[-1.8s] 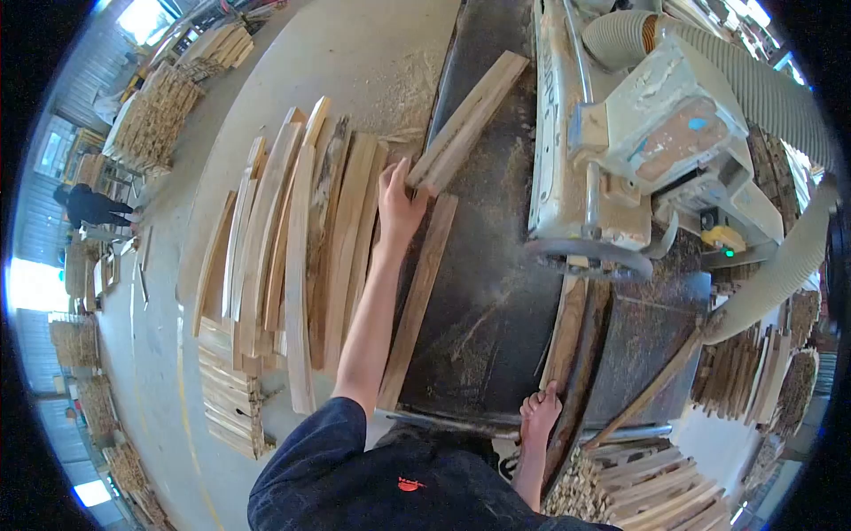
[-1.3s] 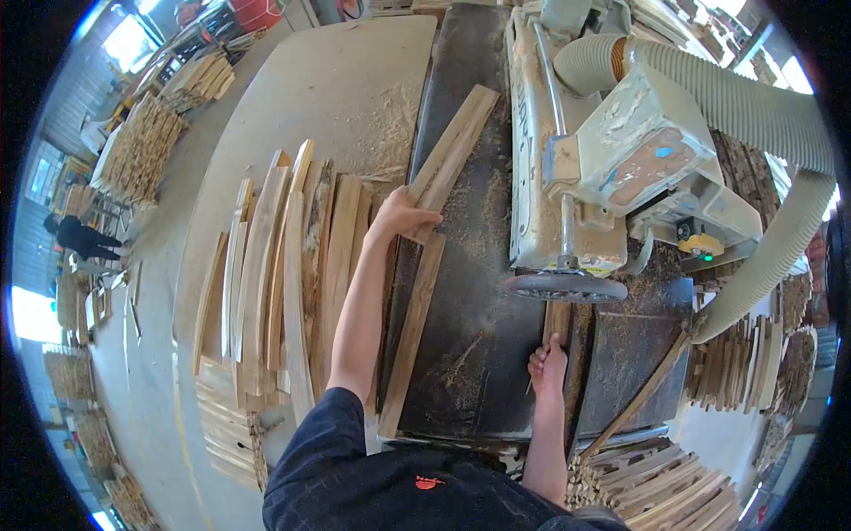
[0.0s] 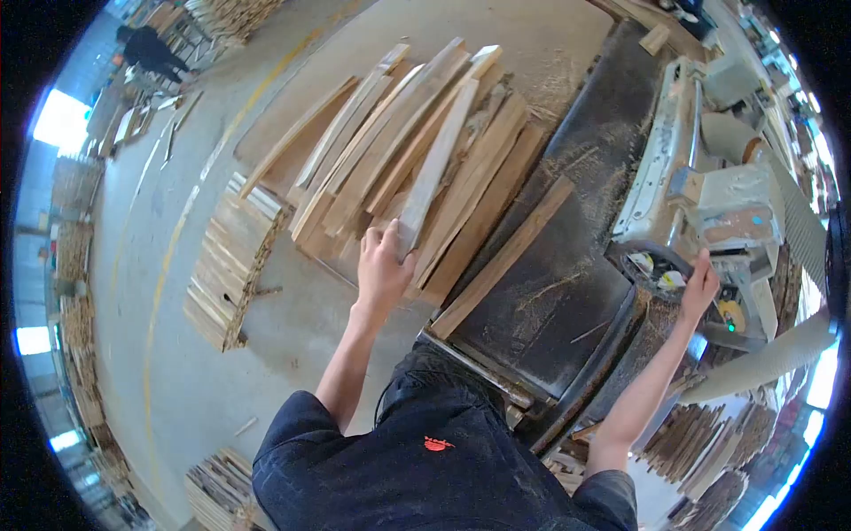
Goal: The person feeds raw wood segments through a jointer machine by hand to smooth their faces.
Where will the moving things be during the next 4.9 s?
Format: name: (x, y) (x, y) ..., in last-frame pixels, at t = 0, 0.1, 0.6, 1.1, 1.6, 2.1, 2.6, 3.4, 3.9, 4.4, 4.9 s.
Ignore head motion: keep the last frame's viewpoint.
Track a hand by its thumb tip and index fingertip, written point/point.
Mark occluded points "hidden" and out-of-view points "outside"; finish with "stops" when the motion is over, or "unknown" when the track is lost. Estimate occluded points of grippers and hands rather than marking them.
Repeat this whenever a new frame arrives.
pale narrow wood strip: (433, 173) (435, 181) (488, 201) (558, 236) (595, 177) (622, 131) (659, 34) hidden hidden hidden hidden
thick tan wooden board: (425, 133) (425, 133) (425, 133) (425, 133) (425, 133) (425, 133) (442, 114) (445, 210) (532, 348) (575, 342) (592, 325)
left hand: (412, 255)/(396, 222) (413, 256)/(397, 228) (470, 268)/(466, 241) (456, 222)/(456, 205) (438, 224)/(431, 190) (388, 202)/(374, 187) (391, 195)/(382, 177) (437, 281)/(444, 284) (501, 421)/(499, 396) (563, 392)/(576, 374) (593, 360)/(605, 344)
right hand: (702, 253)/(691, 263) (718, 273)/(701, 265) (492, 259)/(480, 259) (537, 291)/(518, 288) (599, 223)/(583, 232) (636, 169)/(623, 174) (580, 163)/(572, 158) (520, 378)/(516, 366) (471, 452)/(504, 429) (521, 422)/(510, 414) (553, 400)/(529, 400)

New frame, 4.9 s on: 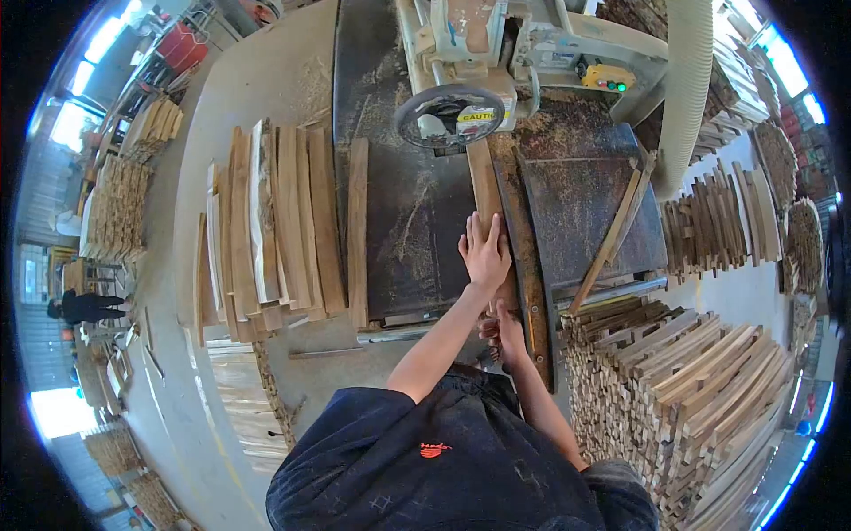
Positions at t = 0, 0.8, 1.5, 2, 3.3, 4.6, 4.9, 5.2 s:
thick tan wooden board: (488, 212) (473, 229) (501, 326) (488, 277) (467, 295) (435, 269) (477, 277) (451, 280)
left hand: (501, 237)/(496, 214) (493, 269)/(480, 237) (512, 353)/(514, 330) (495, 272)/(490, 249) (486, 195)/(483, 183) (435, 218)/(425, 198) (478, 245)/(474, 225) (436, 260)/(428, 240)
right hand: (503, 299)/(487, 318) (479, 322)/(486, 320) (511, 439)/(509, 441) (501, 380)/(498, 375) (490, 393)/(491, 389) (460, 357)/(483, 328) (463, 366)/(487, 340) (471, 374)/(482, 342)

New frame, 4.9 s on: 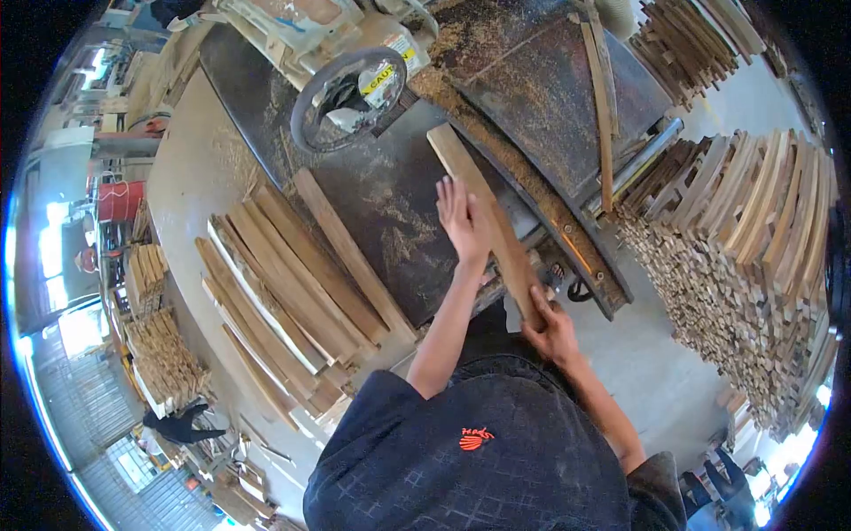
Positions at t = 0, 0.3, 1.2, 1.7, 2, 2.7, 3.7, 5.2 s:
thick tan wooden board: (492, 226) (470, 246) (488, 228) (486, 220) (488, 225) (510, 251) (489, 214) (527, 282)
left hand: (470, 200)/(454, 183) (438, 241)/(418, 227) (448, 204)/(430, 196) (451, 203)/(432, 195) (469, 203)/(439, 194) (434, 240)/(412, 231) (476, 191)/(445, 181) (465, 150)/(434, 121)
right hand: (527, 326)/(536, 287) (539, 328)/(532, 292) (479, 90)/(473, 88) (528, 52)/(521, 48) (511, 176)/(505, 168) (540, 327)/(544, 278) (515, 298)/(519, 237) (582, 380)/(585, 331)

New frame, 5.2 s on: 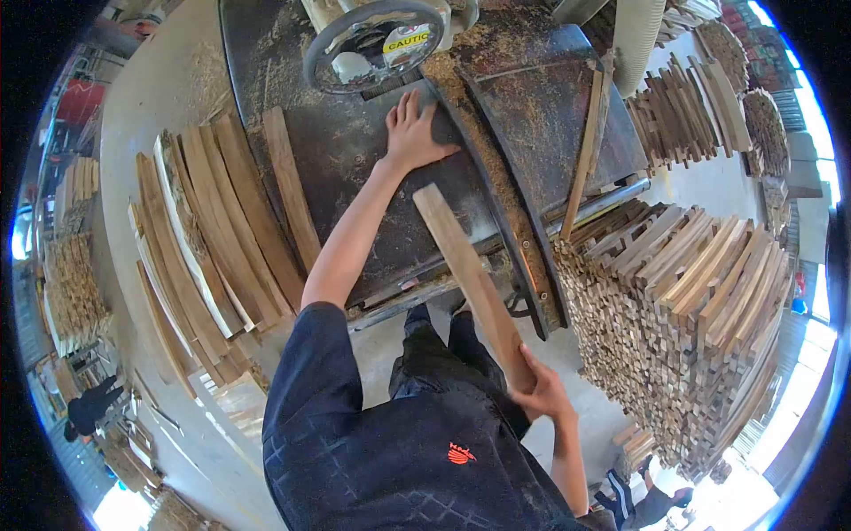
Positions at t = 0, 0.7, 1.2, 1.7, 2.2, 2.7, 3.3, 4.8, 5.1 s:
thick tan wooden board: (475, 285) (468, 248) (462, 239) (462, 247) (458, 247) (460, 244) (474, 199) (412, 80) hidden
bark-edged wooden board: (195, 236) (195, 236) (195, 236) (195, 236) (195, 236) (195, 236) (195, 236) (188, 219) (188, 214)
left hand: (450, 142)/(432, 104) (435, 117)/(428, 98) (429, 99)/(425, 90) (433, 111)/(429, 108) (438, 126)/(437, 121) (423, 196)/(409, 187) (469, 185)/(435, 169) (210, 270)/(187, 270) (216, 239)/(180, 242)
right hand: (514, 391)/(524, 344) (489, 352)/(507, 306) (485, 349)/(501, 301) (492, 359)/(506, 309) (486, 356)/(500, 307) (486, 346)/(505, 315) (513, 297)/(488, 307) (410, 77)/(406, 95) (413, 136)/(408, 153)

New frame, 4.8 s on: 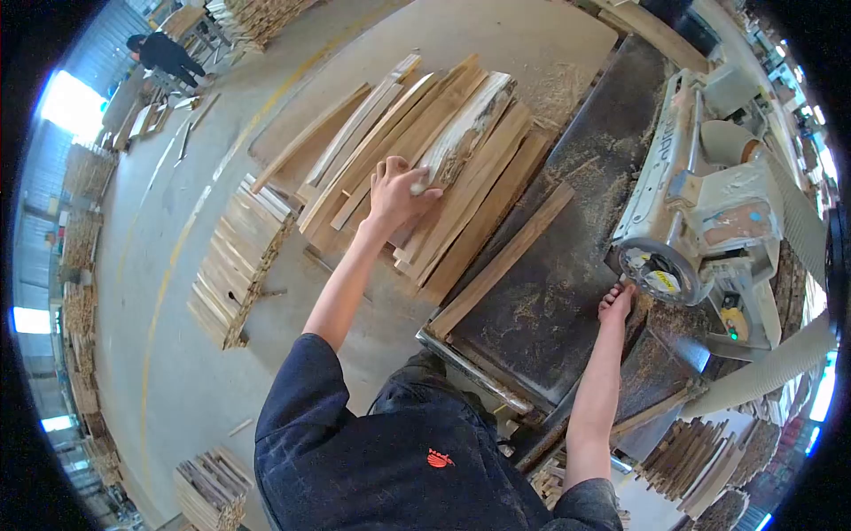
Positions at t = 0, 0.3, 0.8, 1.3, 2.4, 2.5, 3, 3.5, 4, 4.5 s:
bark-edged wooden board: (455, 143) (457, 141) (503, 190) (537, 352) (606, 325) (609, 319) (610, 319) (621, 297) hidden hidden
flat narrow wood slat: hidden hidden (533, 215) (533, 215) (533, 215) (533, 215) (533, 215) (533, 215) (521, 222) (521, 235)
light wooden plank: (465, 186) (465, 186) (465, 186) (465, 186) (465, 186) (465, 186) (465, 186) (473, 190) (463, 251) (536, 341)
left hand: (438, 197)/(423, 168) (469, 194)/(444, 150) (513, 247)/(503, 199) (509, 377)/(521, 349) (611, 342)/(618, 318) (613, 339)/(621, 314) (617, 308)/(621, 291) (457, 239)/(465, 211) (447, 294)/(459, 271) (513, 400)/(519, 357)
right hand: (631, 282)/(618, 287) (604, 318)/(590, 320) (583, 345)/(570, 344) (488, 438)/(491, 416) (563, 385)/(549, 391) (565, 381)/(550, 388) (589, 360)/(575, 364) (620, 306)/(606, 313) (509, 310)/(529, 298) (473, 444)/(488, 420)

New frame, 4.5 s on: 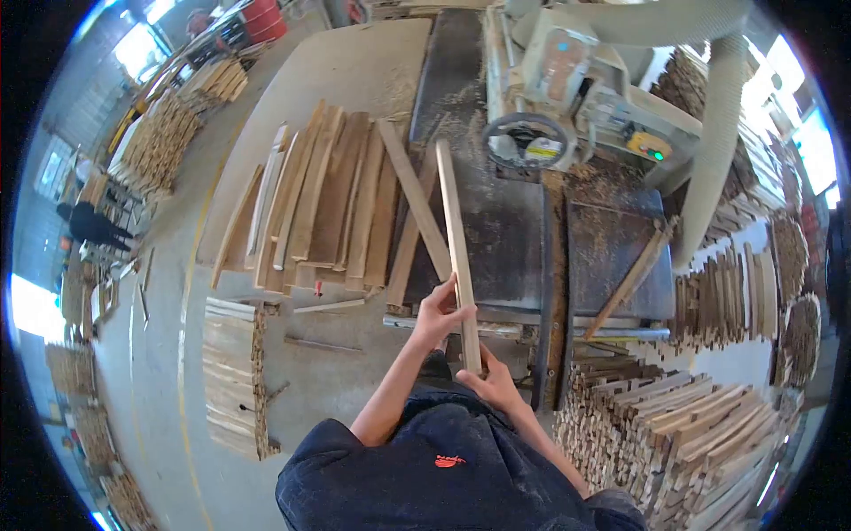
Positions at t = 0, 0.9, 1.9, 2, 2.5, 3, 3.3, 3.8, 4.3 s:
light wooden plank: (460, 252) (534, 242) stops
left hand: (472, 306)/(456, 272) (546, 265)/(539, 243) (555, 272)/(542, 243) stops
right hand: (467, 366)/(472, 344) (518, 334)/(518, 339) (497, 325)/(512, 312) stops

